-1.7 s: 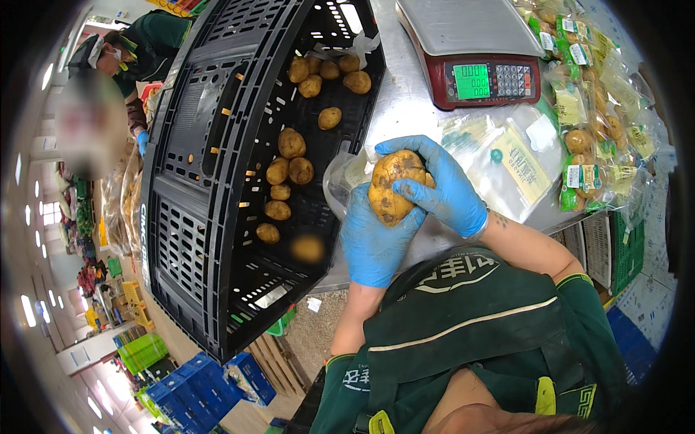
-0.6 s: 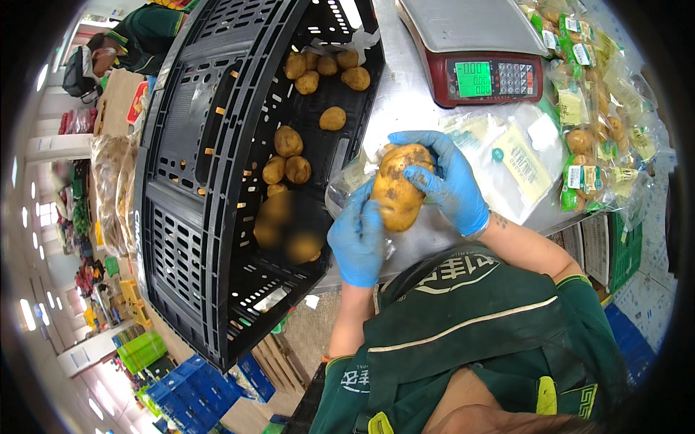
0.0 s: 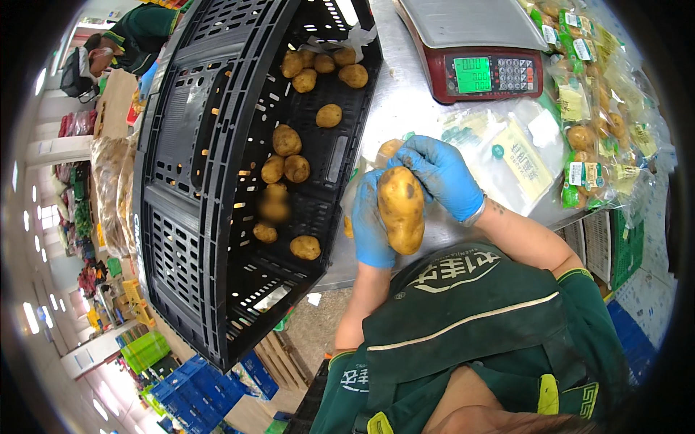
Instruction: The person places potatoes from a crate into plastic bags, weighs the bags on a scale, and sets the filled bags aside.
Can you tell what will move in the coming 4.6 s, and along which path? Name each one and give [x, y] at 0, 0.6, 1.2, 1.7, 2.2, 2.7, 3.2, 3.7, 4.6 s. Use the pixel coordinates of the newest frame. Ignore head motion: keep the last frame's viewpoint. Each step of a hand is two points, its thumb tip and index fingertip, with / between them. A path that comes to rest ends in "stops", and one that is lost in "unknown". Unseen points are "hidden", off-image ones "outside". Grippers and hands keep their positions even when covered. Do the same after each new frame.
long blemished potato: [401, 209] [363, 213] [375, 217] [401, 209] [394, 207] [397, 205] [401, 197] hidden hidden
clear plastic potato bag: [369, 174] [372, 190] [405, 197] [390, 208] [374, 208] [369, 206] [368, 204] [380, 177] outside
round yellow potato: [389, 153] [389, 153] [389, 153] [389, 153] [405, 168] [393, 181] [379, 196] [363, 213] [351, 202]
left hand: [366, 182]/[390, 171] [346, 182]/[388, 178] [354, 222]/[366, 209] [362, 225]/[363, 208] [390, 193]/[382, 172] [393, 190]/[392, 173] [390, 197]/[387, 173] [344, 242]/[331, 217] [331, 227]/[325, 207]
right hand: [405, 152]/[398, 159] [390, 174]/[387, 151] [386, 257]/[356, 230] [368, 270]/[336, 256] [415, 203]/[400, 167] [414, 208]/[397, 161] [413, 201]/[401, 157] [402, 198]/[388, 149] outside

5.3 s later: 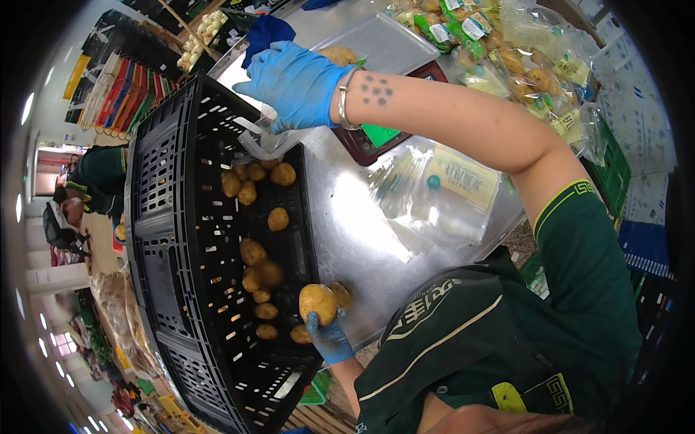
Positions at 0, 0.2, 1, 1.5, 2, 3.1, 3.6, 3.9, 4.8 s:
clear plastic potato bag: [315, 92] [310, 105] [350, 74] [361, 67] outside hidden hidden hidden hidden
round yellow potato: [318, 304] [317, 305] [318, 294] [320, 287] [331, 264] [326, 283] [343, 317] [350, 334] hidden
clear plastic potato bag: hidden hidden hidden hidden hidden [439, 190] [439, 190] [442, 188] [390, 195]
left hand: [311, 313]/[308, 296] [310, 316]/[308, 301] [309, 303]/[310, 292] [310, 303]/[310, 292] [322, 269]/[325, 262] [313, 291]/[319, 280] [310, 315]/[330, 304] [331, 319]/[330, 318] [360, 285]/[330, 278]
right hand: [280, 125]/[250, 89] [300, 90]/[300, 83] [276, 31]/[249, 8] [328, 37]/[314, 12] outside [467, 217]/[462, 213] [465, 205]/[461, 199] [472, 183]/[473, 180] [396, 222]/[395, 217]

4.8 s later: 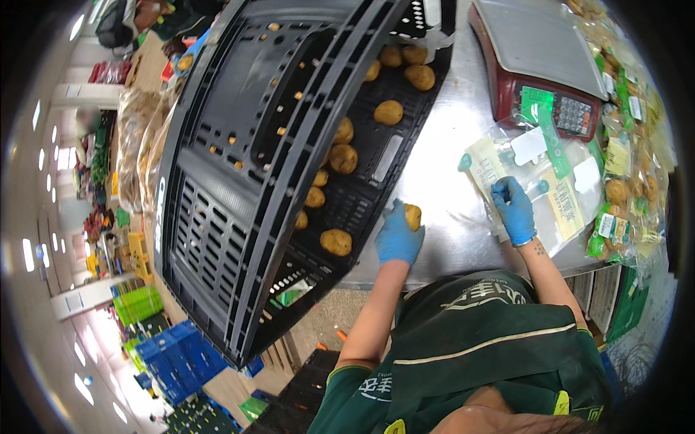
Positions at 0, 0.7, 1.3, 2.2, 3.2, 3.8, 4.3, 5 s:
yellow potato: [409, 217] [461, 181] hidden hidden hidden hidden hidden hidden
clear plastic potato bag: [516, 168] [495, 167] [437, 185] [467, 170] [611, 142] stops
oval yellow potato: [336, 242] [336, 242] [336, 242] [467, 182] hidden hidden hidden hidden
round brownish potato: [343, 158] [343, 158] [343, 158] [343, 158] [343, 158] [343, 158] [395, 168] [454, 212]
left hand: [423, 227]/[398, 201] [464, 198]/[466, 185] [483, 217]/[435, 158] [479, 206]/[463, 159] [438, 203]/[439, 188] [360, 220]/[358, 213] [409, 183]/[382, 153] [442, 197]/[437, 177]
right hand: [496, 194]/[498, 189] [487, 211]/[483, 188] [492, 176]/[485, 154] [486, 187]/[482, 153] [608, 140]/[627, 133] [591, 183]/[594, 173] [532, 212]/[536, 198] [459, 236]/[455, 178]

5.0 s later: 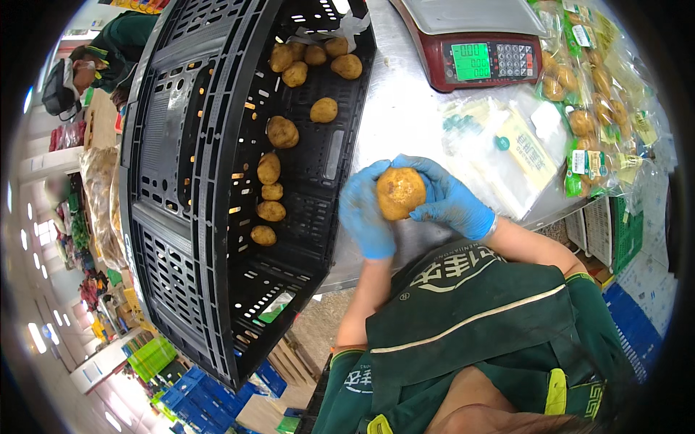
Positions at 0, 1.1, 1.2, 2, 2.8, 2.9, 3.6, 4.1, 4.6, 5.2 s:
round brownish potato: [400, 193] [433, 225] [440, 214] [427, 153] stops
clear plastic potato bag: [500, 152] [496, 145] [488, 142] [420, 183] [422, 171] [426, 169] [424, 170] [422, 167] [419, 169] [415, 176]
oblong yellow potato: [268, 168] [268, 168] [268, 168] hidden [369, 195] [384, 191] [401, 184] [387, 189] [392, 187] [391, 194]
left hand: [386, 181]/[377, 163] [417, 245]/[450, 198] [426, 227]/[446, 186] [281, 172]/[260, 164] [347, 206]/[369, 178] [383, 205]/[375, 177] [381, 199]/[376, 174] [375, 201]/[383, 179] [371, 183]/[373, 167] [377, 204]/[374, 172]
right hand: [411, 215]/[395, 158] [462, 182]/[460, 178] [458, 177]/[456, 174] [434, 183]/[421, 163] [408, 201]/[391, 159] [405, 201]/[392, 163] [416, 174]/[397, 167] [393, 215]/[388, 161] [395, 205]/[388, 163] [398, 211]/[382, 170]

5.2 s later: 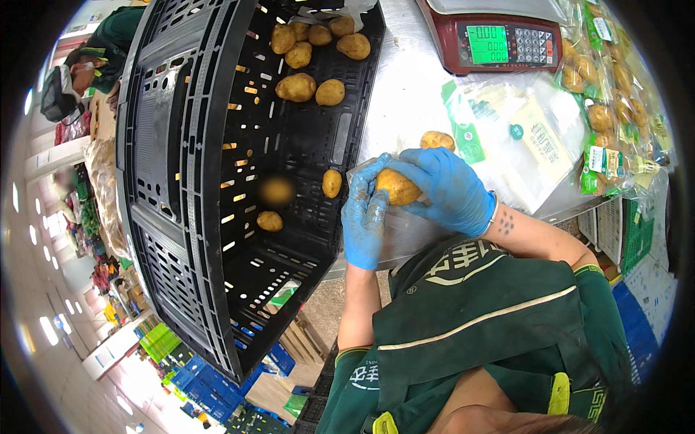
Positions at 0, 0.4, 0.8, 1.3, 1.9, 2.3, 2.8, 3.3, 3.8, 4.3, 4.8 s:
clear plastic potato bag: [426, 165] [429, 163] [422, 160] [405, 140] [417, 142] [419, 152] [423, 142] [417, 148] [413, 155] [431, 127] outside
oblong yellow potato: [400, 184] [403, 188] [402, 179] [418, 162] [435, 142] [446, 130] [446, 130] [446, 130] [446, 130] hidden hidden
large lumpy potato: [295, 88] [295, 88] [295, 88] [295, 88] [302, 80] [309, 120] [274, 127] [274, 127] [290, 144] hidden hidden
left hand: [384, 196]/[381, 162] [381, 199]/[380, 168] [420, 189]/[380, 158] [300, 140]/[287, 116] [314, 97]/[288, 75] [335, 132]/[287, 109] [349, 70]/[325, 43] [350, 57]/[327, 48] [295, 151]/[277, 135] [446, 153]/[412, 115] [422, 160]/[429, 141]
right hand: [406, 203]/[390, 161] [411, 205]/[394, 165] [430, 168]/[417, 148] [436, 111]/[421, 91] [443, 121]/[445, 121] [449, 145]/[444, 146] [449, 150]/[443, 151] [440, 153]/[437, 155] [422, 161]/[419, 160] [451, 130]/[441, 128] unknown

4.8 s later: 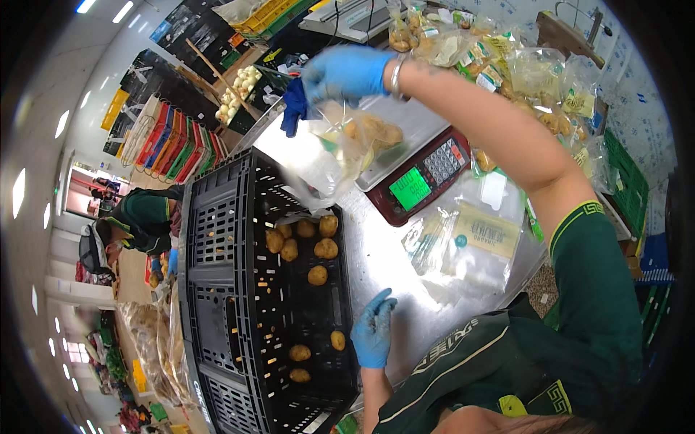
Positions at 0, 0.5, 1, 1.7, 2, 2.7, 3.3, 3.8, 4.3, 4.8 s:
clear plastic potato bag: [347, 146] [360, 166] [364, 58] hidden hidden hidden hidden hidden hidden hidden
medium oval potato: [300, 353] [300, 353] [300, 353] [300, 353] [300, 353] [300, 353] [302, 355] [356, 338] [383, 295] [383, 295]
clear plastic potato bag: hidden hidden hidden [468, 249] [468, 249] [443, 247] [425, 270] [420, 269] [383, 297] [390, 276]
left hand: [383, 307]/[384, 293] [380, 312]/[379, 300] [393, 292]/[390, 282] [383, 300]/[381, 292] [407, 299]/[405, 289] [393, 294]/[390, 284] [322, 354]/[318, 353] [340, 338]/[346, 327] [377, 327]/[361, 314] [307, 360]/[296, 364]
right hand: [313, 100]/[319, 100] [399, 184]/[378, 132] [349, 38]/[352, 39] [453, 111]/[447, 111] [482, 256]/[482, 254] [465, 223]/[463, 222] [429, 260]/[427, 257] [406, 277]/[405, 273] [389, 277]/[388, 277] [390, 266]/[388, 265]

